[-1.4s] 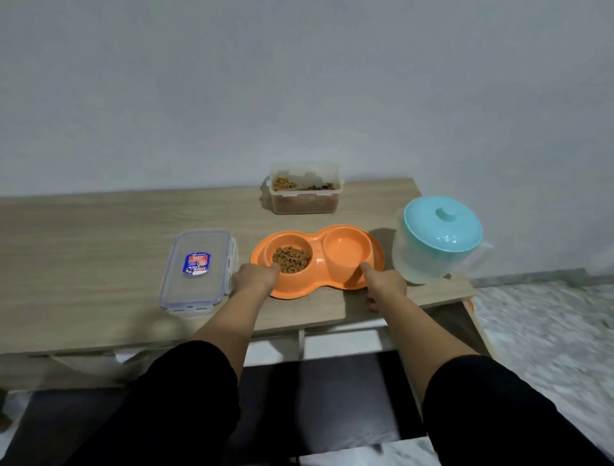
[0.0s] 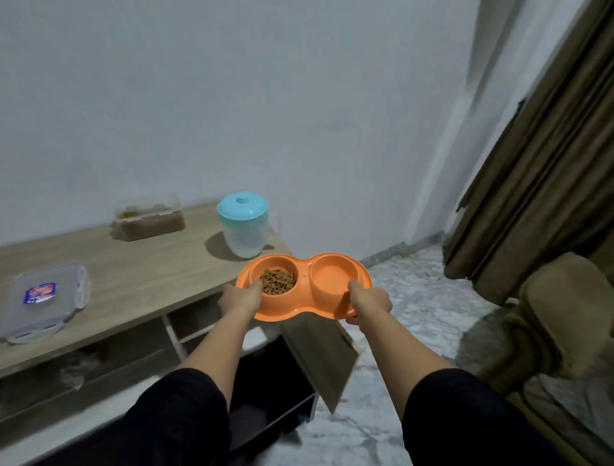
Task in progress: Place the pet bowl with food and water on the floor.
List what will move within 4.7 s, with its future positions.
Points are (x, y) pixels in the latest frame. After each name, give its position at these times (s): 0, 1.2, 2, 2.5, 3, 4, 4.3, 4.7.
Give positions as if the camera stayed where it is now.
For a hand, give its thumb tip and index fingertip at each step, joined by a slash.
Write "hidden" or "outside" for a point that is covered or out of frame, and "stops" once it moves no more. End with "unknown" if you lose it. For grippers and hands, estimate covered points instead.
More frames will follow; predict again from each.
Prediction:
orange double pet bowl: (304, 285) (386, 255) (381, 224) (351, 214) (326, 244) (299, 306) (292, 312) (291, 315)
left hand: (259, 278)/(236, 291) (349, 251)/(323, 264) (352, 228)/(337, 243) (331, 219)/(318, 229) (316, 251)/(300, 268) (286, 315)/(286, 324) (281, 321)/(280, 331) (282, 324)/(277, 332)
right hand: (348, 283)/(362, 296) (420, 252)/(429, 264) (406, 218)/(409, 227) (371, 209)/(375, 216) (345, 240)/(353, 245) (313, 300)/(318, 304) (305, 305)/(310, 309) (304, 310)/(306, 313)

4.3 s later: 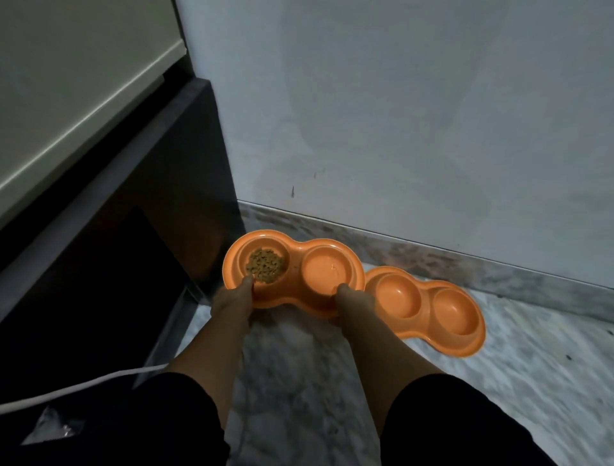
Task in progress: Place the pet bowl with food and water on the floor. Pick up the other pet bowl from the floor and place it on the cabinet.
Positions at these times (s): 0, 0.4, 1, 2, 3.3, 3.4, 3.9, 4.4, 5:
left hand: (250, 272)/(241, 291) (256, 279)/(241, 288) (248, 280)/(236, 293) (387, 303)/(361, 318) unknown
right hand: (337, 282)/(347, 299) (329, 292)/(336, 300) (335, 280)/(342, 296) (445, 325)/(435, 336) unknown

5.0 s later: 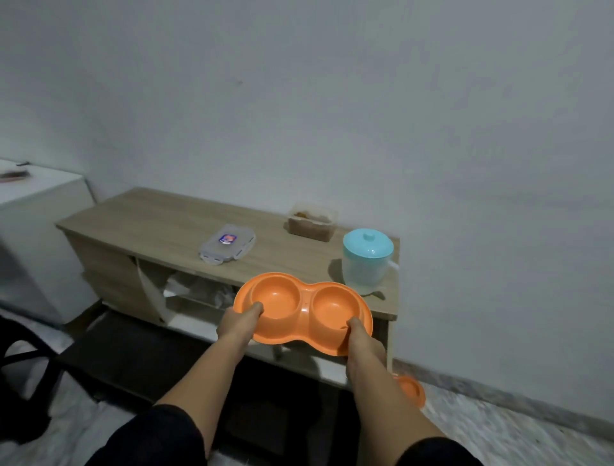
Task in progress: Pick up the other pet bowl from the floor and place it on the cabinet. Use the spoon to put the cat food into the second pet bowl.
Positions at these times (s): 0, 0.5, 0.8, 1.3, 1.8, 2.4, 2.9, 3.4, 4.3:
orange double pet bowl: (304, 310) (282, 279) (284, 265) (290, 267) (290, 273) stops
clear container of cat food: (312, 222) (312, 222) (312, 222) (312, 222) (312, 222) (311, 221) (309, 218) (279, 218) (250, 228)
metal spoon: hidden hidden hidden (314, 222) (314, 222) (314, 222) (314, 222) (314, 222) (294, 222)
left hand: (258, 303)/(247, 311) (244, 270)/(238, 281) (249, 259)/(241, 271) (258, 256)/(249, 268) (261, 236)/(249, 240) (282, 203)/(287, 217) (281, 200)/(283, 208) (256, 195)/(257, 200) (224, 202)/(233, 205)
right hand: (347, 317)/(351, 337) (315, 279)/(322, 298) (313, 263)/(325, 279) (313, 266)/(324, 283) (316, 246)/(334, 255) (322, 215)/(328, 229) (327, 220)/(325, 231) (299, 211)/(302, 218) (253, 188)/(255, 188)

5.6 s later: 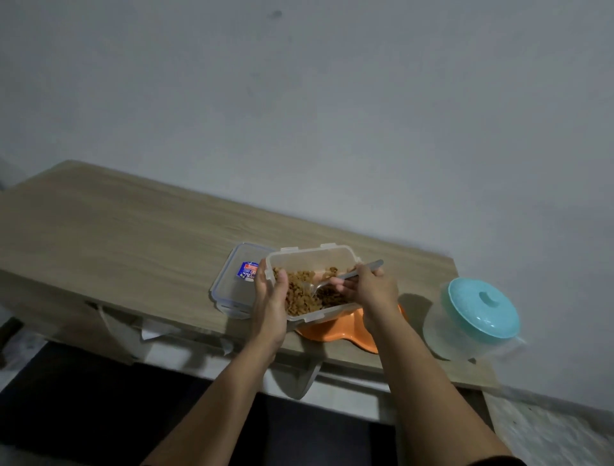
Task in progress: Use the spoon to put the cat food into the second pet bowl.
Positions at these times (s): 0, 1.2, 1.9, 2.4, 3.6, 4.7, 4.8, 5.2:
clear container of cat food: (313, 283) (265, 283) (301, 288) (288, 294) (286, 294) (275, 296) (266, 297) (258, 295)
metal spoon: (343, 277) (341, 260) (305, 271) (311, 271) (307, 269) (318, 265) (329, 259) (331, 275)
left hand: (283, 265)/(271, 255) (236, 296)/(205, 296) (278, 295)/(245, 275) (259, 305)/(226, 294) (259, 308)/(224, 292) (245, 311)/(216, 305) (237, 314)/(207, 308) (227, 315)/(197, 312)
right hand: (357, 263)/(349, 268) (371, 246)/(362, 252) (336, 254)/(328, 266) (350, 260)/(342, 264) (341, 253)/(331, 264) (361, 256)/(354, 258) (371, 253)/(366, 255) (358, 262)/(349, 269)

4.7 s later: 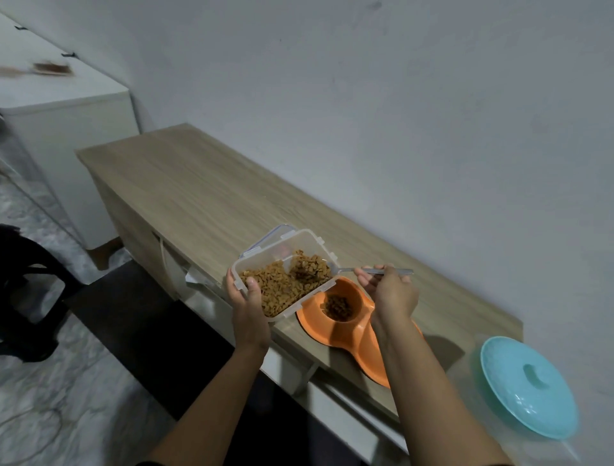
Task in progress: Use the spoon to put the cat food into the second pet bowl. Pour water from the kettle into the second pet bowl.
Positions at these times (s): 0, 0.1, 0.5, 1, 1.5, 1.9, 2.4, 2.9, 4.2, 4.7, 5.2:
clear container of cat food: (285, 275) (277, 273) (271, 269) (282, 268) (287, 264) (289, 269) (358, 255) (400, 256) stops
metal spoon: (353, 270) (366, 269) (363, 286) (303, 247) (289, 264) (410, 260) stops
left hand: (251, 276)/(232, 262) (243, 275)/(224, 262) (236, 273)/(215, 262) (252, 261)/(233, 252) (254, 256)/(238, 244) (253, 261)/(249, 252) (344, 231)/(322, 223) (383, 229)/(375, 221) (368, 249)/(367, 241) (374, 360)/(368, 340) (362, 395)/(350, 360)
right hand: (387, 268)/(377, 267) (400, 270)/(391, 268) (381, 273)/(369, 276) (306, 266)/(295, 248) (277, 286)/(280, 251) (331, 268)/(342, 241) (404, 275)/(388, 282) (441, 276)/(431, 281) (465, 266)/(483, 263) (549, 398)/(563, 373) (555, 448)/(555, 429)

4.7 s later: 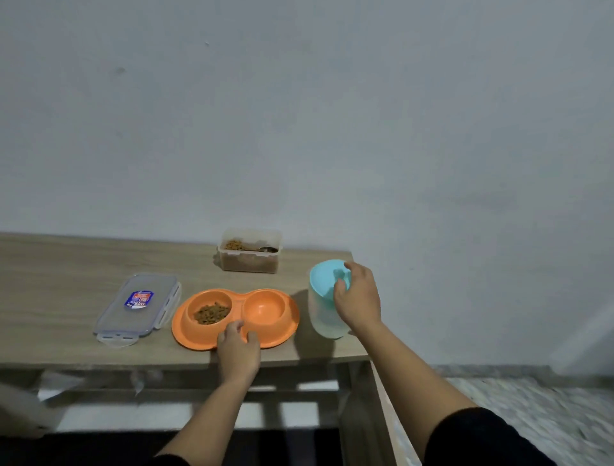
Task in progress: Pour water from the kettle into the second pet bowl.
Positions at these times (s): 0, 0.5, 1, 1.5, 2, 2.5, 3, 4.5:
clear pitcher with blue lid: (331, 299) (341, 299) (333, 298) (325, 297) (323, 293) (322, 291) (322, 289) (339, 296)
left hand: (251, 330)/(243, 320) (260, 364)/(243, 347) (259, 381)/(244, 347) stops
right hand: (344, 278)/(348, 261) (370, 307)/(370, 298) (380, 302)/(367, 300) (370, 284)/(357, 281) (357, 270)/(347, 274) (350, 265)/(344, 271) (351, 260)/(340, 265) (377, 299)/(369, 296)

